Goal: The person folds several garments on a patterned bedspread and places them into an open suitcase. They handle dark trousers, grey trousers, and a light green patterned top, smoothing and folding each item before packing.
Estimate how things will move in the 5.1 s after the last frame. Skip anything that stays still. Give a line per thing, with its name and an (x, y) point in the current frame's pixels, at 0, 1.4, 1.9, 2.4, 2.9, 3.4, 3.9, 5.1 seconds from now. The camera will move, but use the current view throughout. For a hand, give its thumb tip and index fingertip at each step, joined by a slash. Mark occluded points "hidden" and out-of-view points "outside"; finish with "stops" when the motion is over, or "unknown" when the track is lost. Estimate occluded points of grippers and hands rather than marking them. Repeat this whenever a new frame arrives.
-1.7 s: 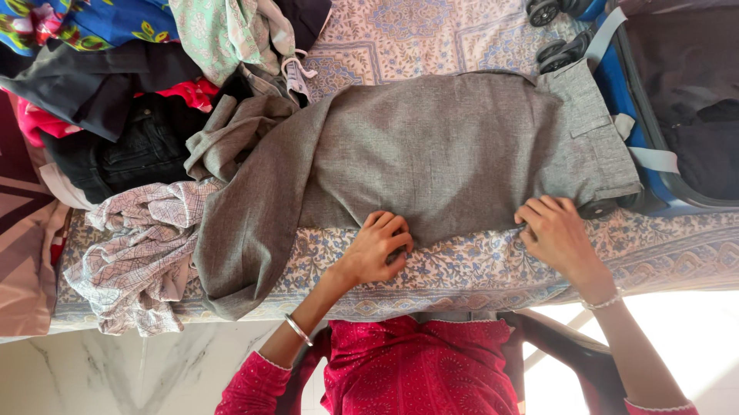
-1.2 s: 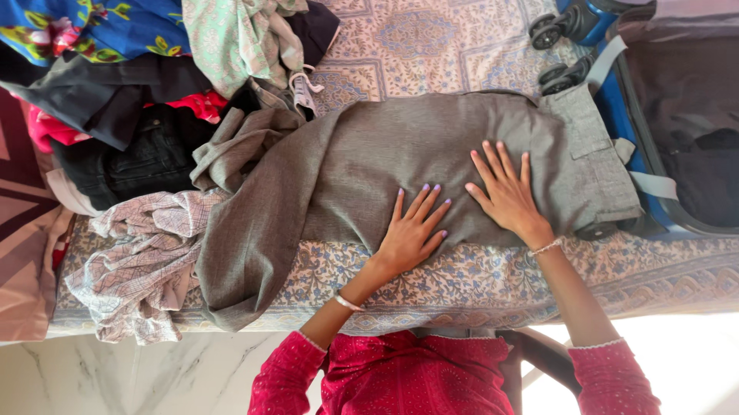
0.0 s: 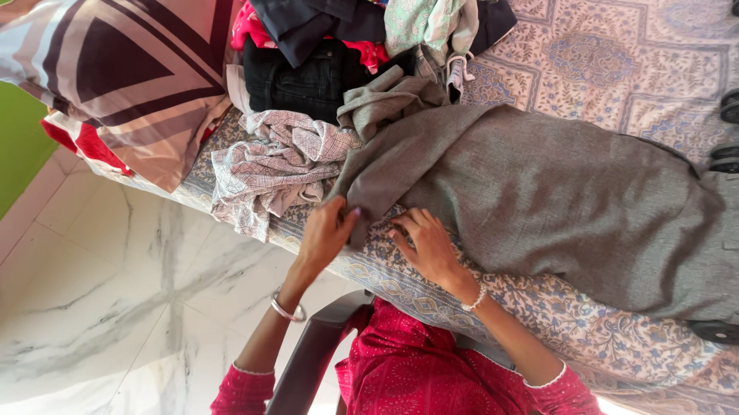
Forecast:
grey trousers: (531, 190) (551, 207) (558, 210) (554, 215) (546, 204) (554, 210) (543, 209) (551, 207)
left hand: (360, 211)/(351, 208) (461, 223)/(480, 190) (462, 231)/(484, 222) (407, 209)/(432, 186) (404, 207)/(431, 187) (403, 208)/(438, 184) (426, 212)/(462, 195) (492, 239)/(532, 223)
right hand: (390, 236)/(391, 221) (667, 193)/(666, 188) (715, 262)/(709, 227) (490, 121)/(498, 133) (478, 103)/(485, 102) (552, 148)/(556, 147) (672, 222)/(680, 206) (699, 258)/(707, 243)

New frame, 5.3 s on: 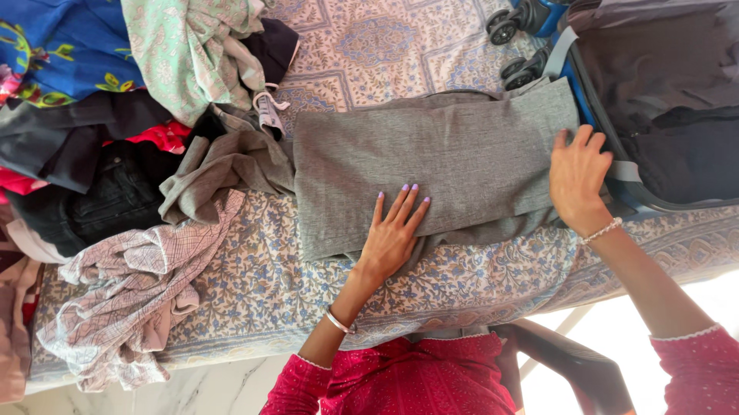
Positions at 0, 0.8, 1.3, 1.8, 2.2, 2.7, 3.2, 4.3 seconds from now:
grey trousers: (433, 171) (439, 166) (457, 166) (441, 180) (428, 166) (436, 154) (426, 146) (413, 161)
left hand: (415, 234)/(427, 198) (356, 203)/(338, 182) (318, 215)/(290, 200) (316, 187)/(313, 187) (309, 205)/(308, 211) (312, 198)/(310, 170) (155, 90)/(168, 57) (214, 192)/(158, 199)
right hand: (568, 153)/(570, 135) (301, 153)/(324, 115) (526, 136)/(548, 104) (359, 132)/(356, 127) (354, 113)/(357, 111) (276, 146)/(273, 119) (242, 140)/(240, 134) (358, 109)/(353, 90)

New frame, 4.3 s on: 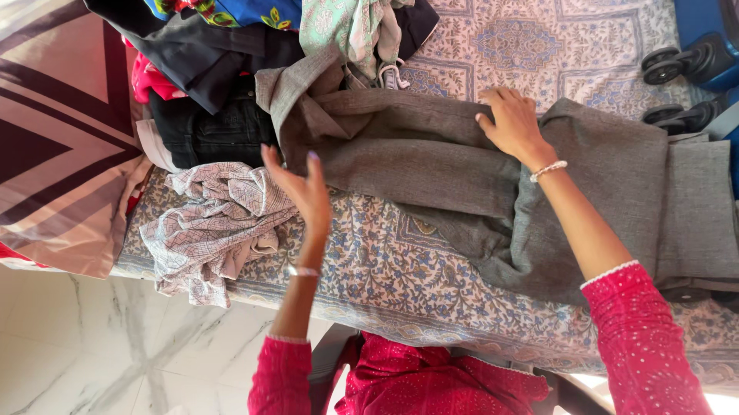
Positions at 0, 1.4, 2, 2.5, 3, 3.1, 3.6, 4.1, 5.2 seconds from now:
grey trousers: (514, 190) (499, 203) (491, 198) (493, 194) (503, 192) (503, 193) (501, 192) (497, 197) (480, 191)
left hand: (317, 155)/(266, 144) (418, 259)/(430, 245) (420, 251)/(430, 240) (419, 254)/(424, 241) (453, 275)/(474, 252) (455, 274)/(476, 249) (463, 285)/(477, 271) (459, 258)/(462, 253) (423, 221)/(430, 201)
right hand: (479, 119)/(480, 99) (455, 128)/(458, 122) (467, 108)/(465, 100) (463, 105)/(462, 99) (517, 131)/(516, 122) (520, 139)/(520, 128) (528, 112)/(534, 117) (504, 116)/(501, 106) (512, 10)/(504, 13)

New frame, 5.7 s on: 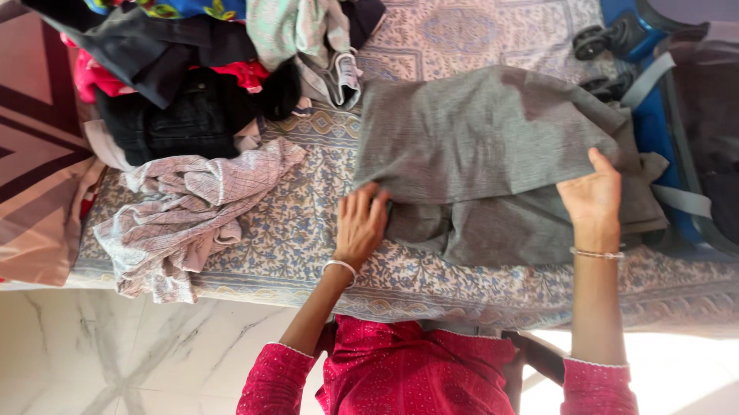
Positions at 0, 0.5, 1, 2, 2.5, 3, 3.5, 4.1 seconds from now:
grey trousers: (491, 167) (501, 173) (487, 167) (492, 166) (486, 170) (488, 164) (495, 165) (470, 155)
left hand: (381, 204)/(384, 191) (346, 219)/(354, 197) (336, 209)/(338, 192) (331, 196)/(332, 200) (336, 203)/(324, 203) (329, 201)/(325, 194) (335, 204)/(334, 199) (329, 200)/(302, 180)
right hand: (596, 145)/(581, 133) (659, 136)/(663, 123) (607, 101)/(609, 91) (363, 237)/(359, 225) (346, 220)/(353, 207) (353, 208)/(354, 201) (460, 108)/(463, 104) (337, 121)/(328, 91)

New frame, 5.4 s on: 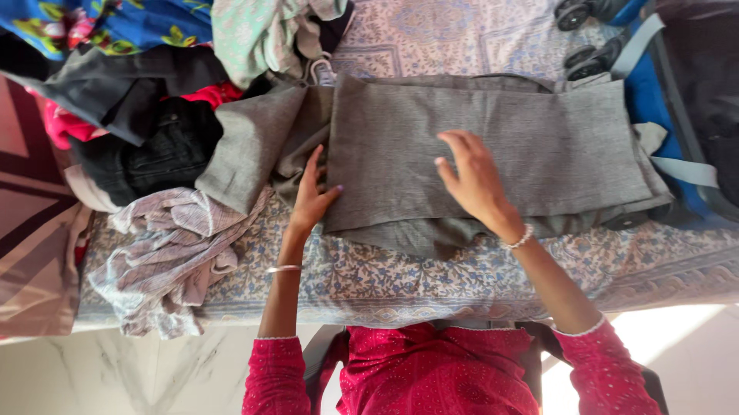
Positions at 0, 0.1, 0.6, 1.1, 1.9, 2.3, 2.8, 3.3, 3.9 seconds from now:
grey trousers: (462, 156) (462, 160) (469, 153) (469, 153) (480, 149) (479, 149) (482, 153) stops
left hand: (342, 189)/(321, 144) (335, 187)/(318, 146) (412, 157)/(403, 124) (393, 157)/(389, 134) (255, 90)/(244, 90) (408, 145)/(391, 100) (351, 188)/(348, 184) (353, 208)/(369, 190) (338, 206)/(349, 189)
right hand: (439, 162)/(442, 138) (476, 162)/(488, 135) (501, 145)/(520, 117) (512, 143)/(537, 115) (404, 176)/(402, 150) (559, 124)/(497, 112) (570, 107)/(538, 91) (585, 160)/(576, 162) (600, 151)/(610, 113)

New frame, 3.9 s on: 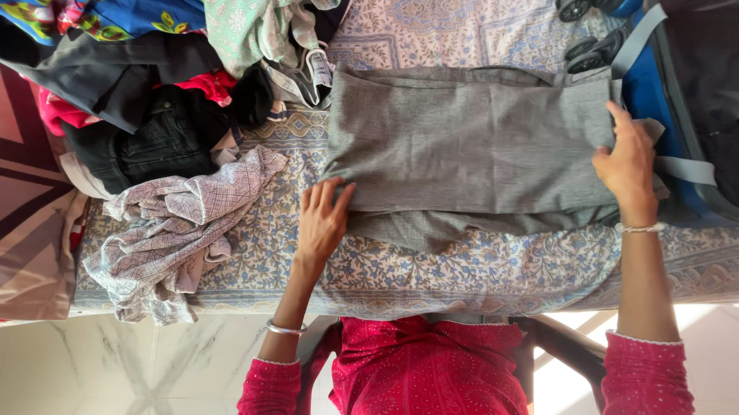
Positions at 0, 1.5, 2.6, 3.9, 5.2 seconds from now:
grey trousers: (479, 152) (463, 134) (465, 153) (465, 150) (450, 145)
left hand: (338, 200)/(349, 183) (330, 213)/(330, 201) (394, 150)/(377, 117) (514, 169)/(514, 132) (512, 170)/(508, 136)
right hand: (600, 147)/(611, 109) (336, 71)/(345, 70) (476, 157)/(493, 119) (564, 151)/(590, 126) (532, 135)/(536, 133)

